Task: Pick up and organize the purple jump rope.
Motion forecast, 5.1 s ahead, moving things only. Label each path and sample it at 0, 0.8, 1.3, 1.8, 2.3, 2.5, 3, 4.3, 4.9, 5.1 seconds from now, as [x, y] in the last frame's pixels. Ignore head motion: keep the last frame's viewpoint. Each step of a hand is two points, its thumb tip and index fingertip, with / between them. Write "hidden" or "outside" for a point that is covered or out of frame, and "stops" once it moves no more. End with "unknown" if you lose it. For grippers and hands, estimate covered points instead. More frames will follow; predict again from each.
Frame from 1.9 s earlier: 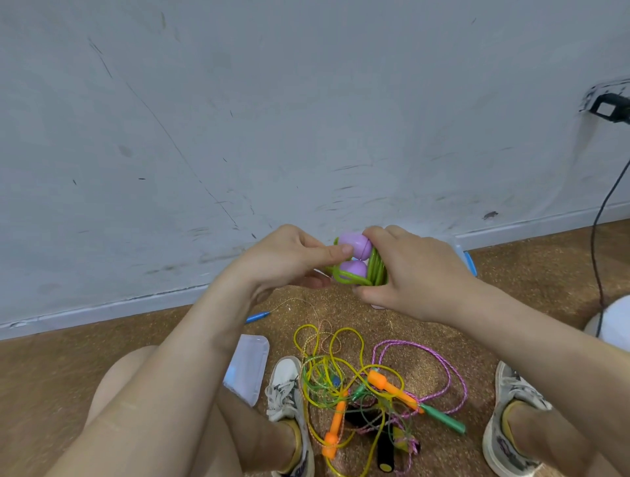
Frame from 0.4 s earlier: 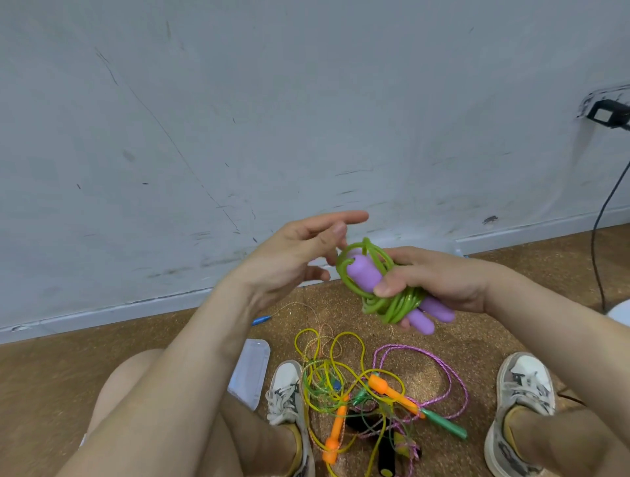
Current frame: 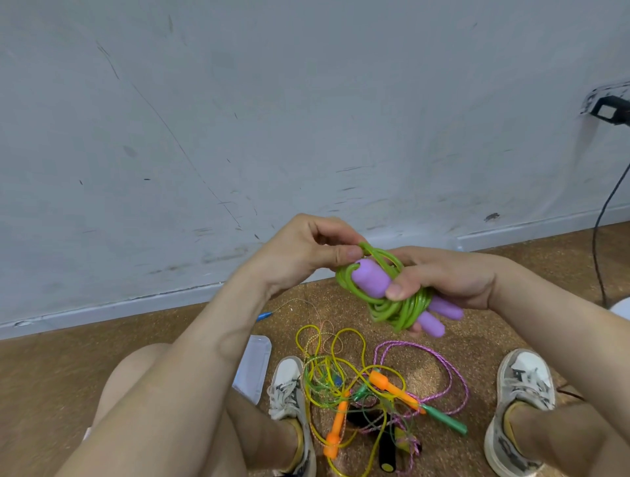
green jump rope with purple handles: [393, 293] [377, 294] [381, 285] [388, 276] [388, 267] [392, 259] [373, 261] [385, 255] [380, 243] [382, 222]
left hand: [363, 256]/[371, 251] [341, 254]/[355, 246] [340, 278]/[337, 266] [347, 262]/[347, 251] [356, 243]/[358, 231] [354, 244]/[352, 217] [346, 224]/[349, 223] [347, 217]/[344, 229] [409, 252]/[395, 238] [402, 215]/[400, 223]
right hand: [387, 299]/[365, 298] [359, 278]/[342, 275] [360, 301]/[349, 265] [364, 286]/[356, 264] [390, 236]/[351, 268] [388, 206]/[350, 252] [346, 247]/[341, 245] [388, 211]/[360, 251] [382, 207]/[378, 220] [385, 231]/[379, 223]

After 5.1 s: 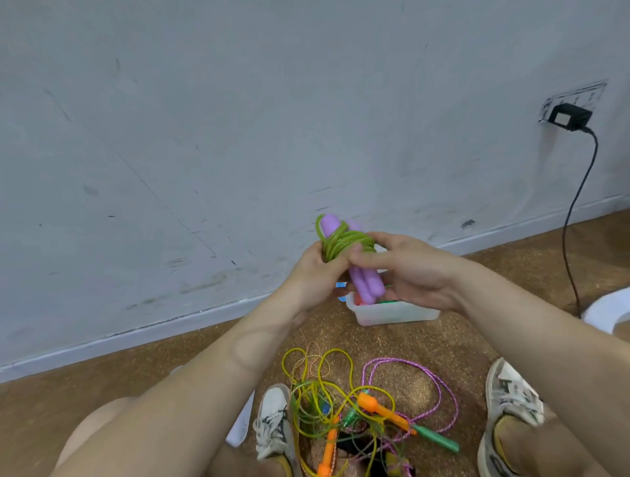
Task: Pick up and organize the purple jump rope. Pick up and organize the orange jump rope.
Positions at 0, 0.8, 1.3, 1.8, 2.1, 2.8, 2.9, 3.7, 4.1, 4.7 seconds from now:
green jump rope with purple handles: [348, 250] [407, 265] [418, 278] [417, 282] stops
yellow jump rope with orange handles: [342, 413] [342, 413] [342, 413] [342, 413] [367, 454] [356, 229] [367, 202] [325, 277] [344, 281] [315, 326]
left hand: [363, 245]/[363, 252] [393, 281]/[401, 283] [403, 300]/[410, 300] [358, 346]/[368, 354] [357, 420]/[361, 407] [291, 253]/[301, 230] [294, 279]/[287, 277] [247, 183]/[256, 192] [197, 258]/[196, 270] [130, 239]/[117, 243]
right hand: [346, 264]/[342, 254] [417, 274]/[413, 274] [421, 288]/[424, 285] [382, 291]/[381, 296] [380, 330]/[379, 337] [334, 233]/[336, 225] [347, 199]/[354, 184] [311, 304]/[304, 276] [324, 235]/[314, 238] [312, 329]/[321, 294]

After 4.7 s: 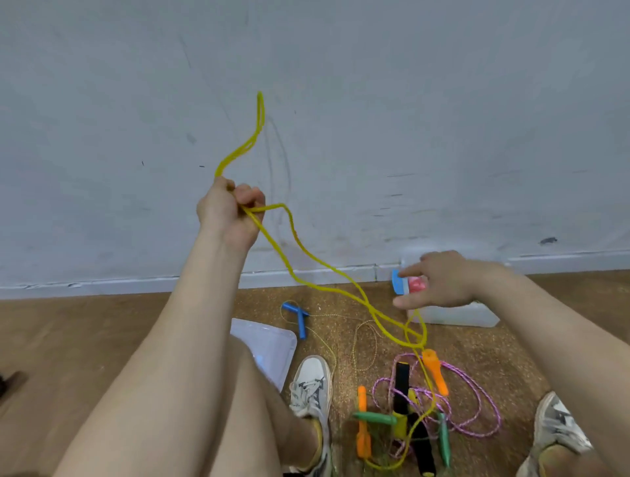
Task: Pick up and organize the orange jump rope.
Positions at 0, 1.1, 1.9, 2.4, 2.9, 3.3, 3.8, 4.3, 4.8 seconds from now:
yellow jump rope with orange handles: [364, 310] [370, 322] [374, 320] [418, 286] [412, 294] [411, 295] [418, 257] [395, 302] [398, 305]
left hand: [238, 185]/[230, 186] [190, 198]/[187, 193] [379, 225]/[333, 242] [338, 224]/[335, 211] [314, 166]/[319, 166] [222, 167]/[245, 181] [385, 312]/[405, 320] [336, 191]/[348, 195] [333, 202]/[319, 232]
right hand: [390, 306]/[397, 276] [394, 321]/[424, 336] [377, 275]/[376, 282] [389, 233]/[388, 250] [370, 247]/[348, 259] [372, 259]/[374, 277] [409, 184]/[405, 192] [365, 233]/[340, 245] [352, 263]/[340, 254]

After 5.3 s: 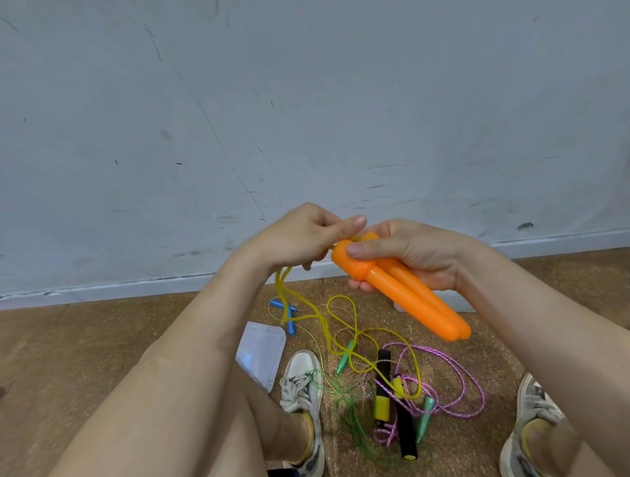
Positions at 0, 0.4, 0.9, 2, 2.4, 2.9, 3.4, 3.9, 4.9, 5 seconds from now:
yellow jump rope with orange handles: [389, 278] [342, 251] [349, 236] [390, 195] [410, 191] [389, 264] [348, 294] [406, 185] [355, 289] [352, 285]
left hand: [366, 218]/[352, 254] [323, 180]/[308, 219] [333, 179]/[334, 203] [337, 181]/[360, 193] [394, 240]/[396, 232] [398, 266]/[393, 265] [370, 282]/[348, 274] [384, 229]/[393, 254] [360, 242]/[364, 250] [364, 243]/[360, 259]
right hand: [346, 253]/[342, 258] [333, 300]/[329, 273] [337, 274]/[358, 274] [370, 230]/[392, 233] [400, 236]/[414, 223] [386, 266]/[389, 247] [356, 298]/[367, 286] [412, 203]/[423, 225] [375, 310]/[361, 274] [380, 306]/[371, 278]

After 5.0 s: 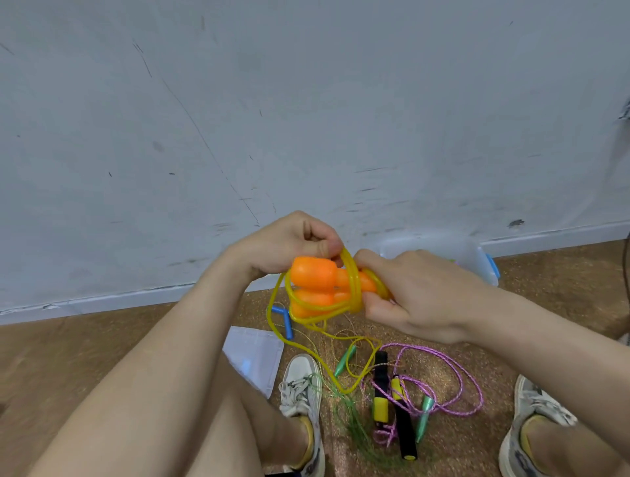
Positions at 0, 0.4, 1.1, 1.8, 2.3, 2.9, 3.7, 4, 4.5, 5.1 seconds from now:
yellow jump rope with orange handles: [338, 287] [385, 188] [373, 256] [363, 232] [416, 204] [346, 288] [421, 190] [378, 251] [340, 294] [380, 214]
left hand: [349, 246]/[345, 262] [368, 215]/[348, 259] [354, 223]/[344, 227] [350, 249]/[343, 261] [361, 239]/[358, 238] [351, 260]/[360, 256] [370, 257]/[384, 235] [369, 247]/[365, 241] [352, 252]/[353, 253] [361, 236]/[371, 252]
right hand: [362, 306]/[355, 279] [398, 198]/[399, 206] [383, 263]/[403, 252] [379, 245]/[391, 245] [422, 210]/[443, 212] [358, 304]/[363, 272] [429, 193]/[436, 204] [383, 252]/[403, 247] [349, 282]/[365, 275] [406, 178]/[390, 232]

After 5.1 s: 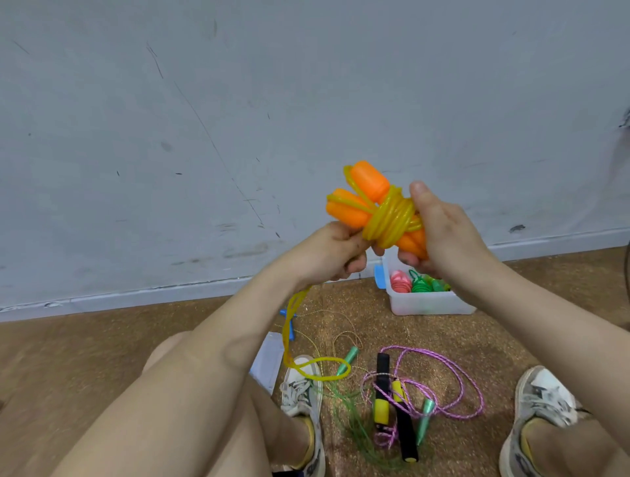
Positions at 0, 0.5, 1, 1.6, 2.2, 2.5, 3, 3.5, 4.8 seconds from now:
yellow jump rope with orange handles: [386, 214] [386, 242] [365, 284] [398, 197] [386, 282] [378, 292] [383, 259] [393, 226] [406, 248]
left hand: [367, 236]/[377, 252] [388, 271]/[381, 267] [389, 255]/[392, 241] [384, 229]/[397, 248] [399, 267]/[386, 248] [400, 273]/[356, 258] [393, 232]/[387, 248] [371, 254]/[375, 242] [390, 214]/[390, 223]
right hand: [413, 180]/[396, 231] [406, 219]/[415, 240] [377, 235]/[393, 270] [419, 173]/[404, 207] [378, 248]/[397, 265] [381, 247]/[396, 277] [392, 252]/[399, 254] [398, 224]/[386, 200] [384, 263]/[381, 228]

